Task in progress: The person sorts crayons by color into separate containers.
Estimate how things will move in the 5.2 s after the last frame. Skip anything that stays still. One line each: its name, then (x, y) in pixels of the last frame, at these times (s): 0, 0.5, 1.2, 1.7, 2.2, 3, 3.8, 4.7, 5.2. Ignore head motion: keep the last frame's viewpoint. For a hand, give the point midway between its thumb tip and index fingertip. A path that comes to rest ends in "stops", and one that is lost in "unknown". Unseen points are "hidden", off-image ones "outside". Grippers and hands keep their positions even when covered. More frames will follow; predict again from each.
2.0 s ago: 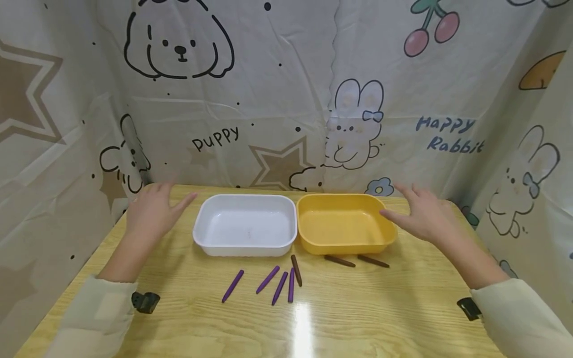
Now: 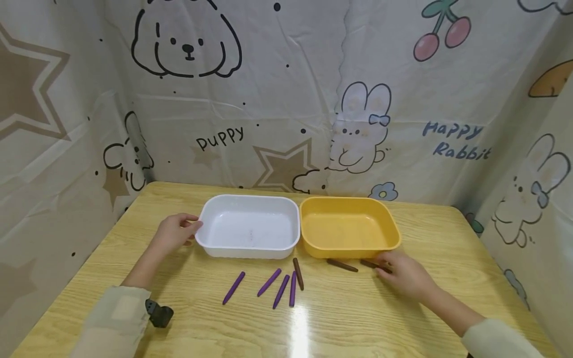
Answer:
brown crayon: (374, 266) (374, 266) (377, 267) (374, 269) (357, 258) (324, 230) (287, 226) (259, 228) (258, 229)
right hand: (371, 264) (366, 264) (369, 266) (367, 267) (351, 256) (319, 231) (286, 226) (259, 229) (259, 230)

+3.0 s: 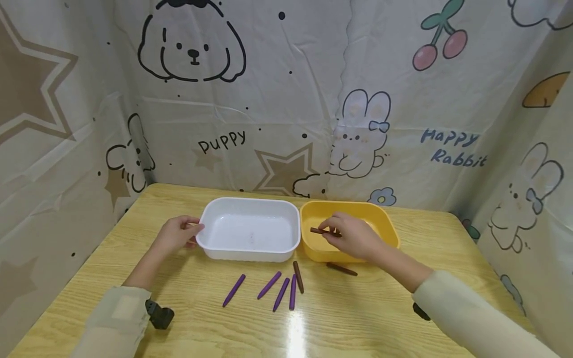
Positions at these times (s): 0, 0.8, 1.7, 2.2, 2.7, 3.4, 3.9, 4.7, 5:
brown crayon: (325, 233) (289, 228) (260, 230) (259, 232) (257, 234) (257, 238) (263, 239) stops
right hand: (320, 234) (287, 229) (260, 231) (259, 233) (257, 235) (259, 236) (261, 232) (272, 238) (281, 244)

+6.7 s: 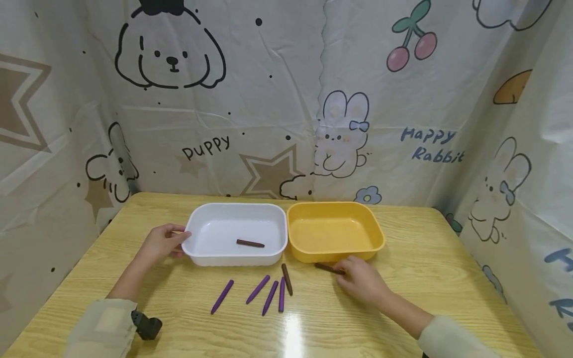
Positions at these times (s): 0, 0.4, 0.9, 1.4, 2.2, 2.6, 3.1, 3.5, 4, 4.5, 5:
brown crayon: (329, 268) (327, 269) (325, 270) (324, 273) (314, 260) (307, 249) (291, 238) (275, 234) (259, 232) (257, 229) (250, 232)
right hand: (333, 271) (327, 270) (326, 271) (324, 273) (314, 261) (307, 251) (290, 241) (275, 236) (261, 232) (259, 230) (253, 232)

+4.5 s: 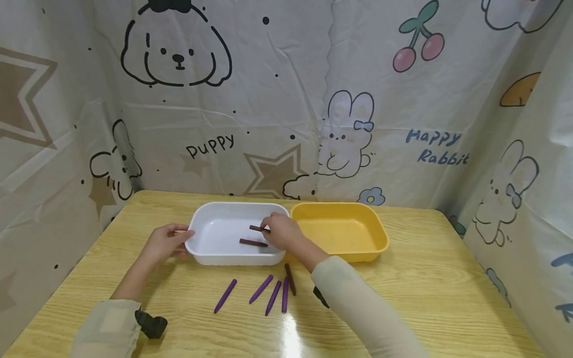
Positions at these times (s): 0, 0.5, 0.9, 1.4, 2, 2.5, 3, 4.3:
right hand: (262, 230) (257, 231) (258, 235) (258, 235) (258, 232) (259, 230) (268, 239) (294, 279)

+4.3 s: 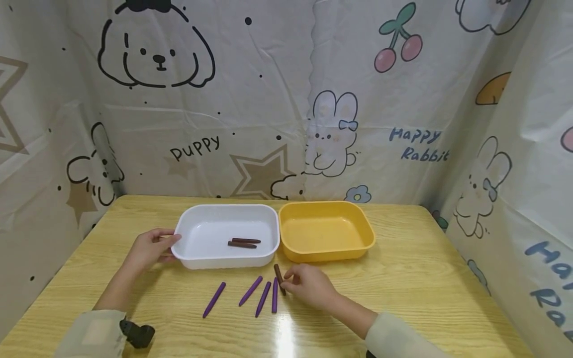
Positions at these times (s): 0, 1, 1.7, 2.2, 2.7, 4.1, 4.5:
brown crayon: (279, 278) (278, 276) (282, 272) (286, 262) (285, 251) (269, 229) (256, 227)
right hand: (283, 279) (283, 278) (287, 274) (291, 264) (290, 254) (273, 231) (261, 230)

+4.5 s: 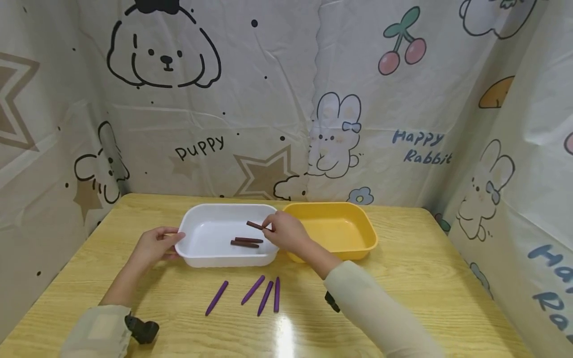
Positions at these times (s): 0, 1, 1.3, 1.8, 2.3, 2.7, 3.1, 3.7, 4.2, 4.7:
brown crayon: (259, 227) (247, 233) (248, 237) (254, 231) stops
right hand: (264, 230) (256, 233) (259, 235) (255, 229) (270, 216) (296, 207) (319, 204) (357, 210) (367, 220) (366, 223)

